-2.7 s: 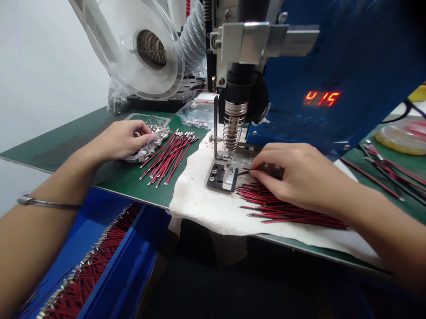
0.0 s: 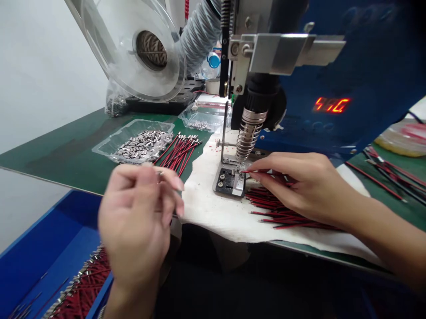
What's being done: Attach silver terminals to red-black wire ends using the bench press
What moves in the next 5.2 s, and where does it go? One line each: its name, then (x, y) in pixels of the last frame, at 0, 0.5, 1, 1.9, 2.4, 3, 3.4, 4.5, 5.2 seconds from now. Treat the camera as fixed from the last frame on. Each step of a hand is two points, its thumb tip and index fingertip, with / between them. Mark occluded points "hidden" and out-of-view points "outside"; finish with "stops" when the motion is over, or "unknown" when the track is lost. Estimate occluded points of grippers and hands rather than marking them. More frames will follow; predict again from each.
red-black wire: (258, 172) (253, 173) (252, 169) (247, 170) (247, 171) (246, 170) stops
small silver terminal: (160, 175) (219, 151) (220, 154) (225, 156) (235, 164) stops
left hand: (154, 164)/(154, 181) (221, 151)/(217, 154) (221, 149)/(223, 151) (228, 153)/(228, 158) (237, 160)/(230, 167) (238, 164)/(230, 169) stops
right hand: (257, 174)/(249, 178) (254, 174)/(249, 180) (246, 172)/(248, 179) (244, 172)/(249, 178) (247, 174)/(250, 179) (248, 173)/(251, 179) (244, 174)/(251, 180) stops

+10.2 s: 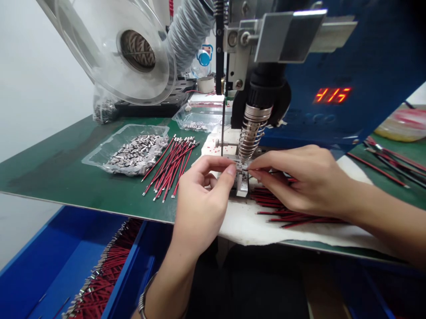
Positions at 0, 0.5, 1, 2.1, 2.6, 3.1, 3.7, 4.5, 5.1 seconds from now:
left hand: (238, 166)/(235, 168) (239, 168)/(235, 170) (237, 168)/(228, 168) (237, 168)/(229, 167) (237, 168)/(227, 166) (237, 169)/(227, 167) (232, 170)/(218, 185) stops

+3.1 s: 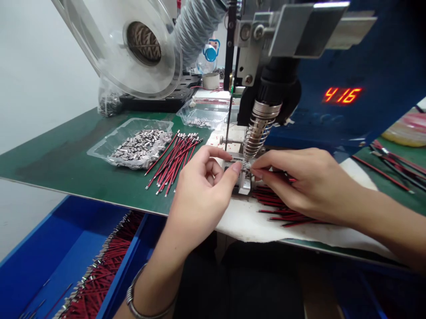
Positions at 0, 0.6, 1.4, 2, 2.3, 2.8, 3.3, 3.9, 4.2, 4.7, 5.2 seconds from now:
left hand: (240, 165)/(230, 164) (236, 167)/(221, 181) stops

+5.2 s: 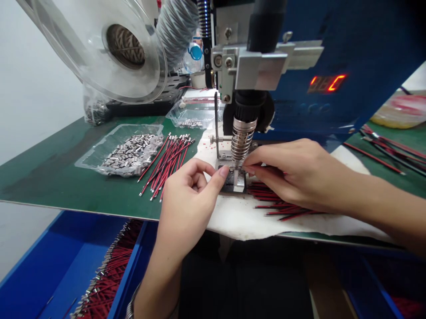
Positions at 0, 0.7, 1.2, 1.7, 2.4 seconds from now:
red-black wire: (244, 167) (245, 166) (245, 166) (244, 172) (252, 188)
small silver terminal: (232, 168) (232, 168) (231, 168) (231, 172) (238, 190)
right hand: (252, 171)/(250, 178) (252, 171)/(249, 178) (253, 170)/(250, 179) (256, 176)/(249, 182) (283, 198)/(258, 189)

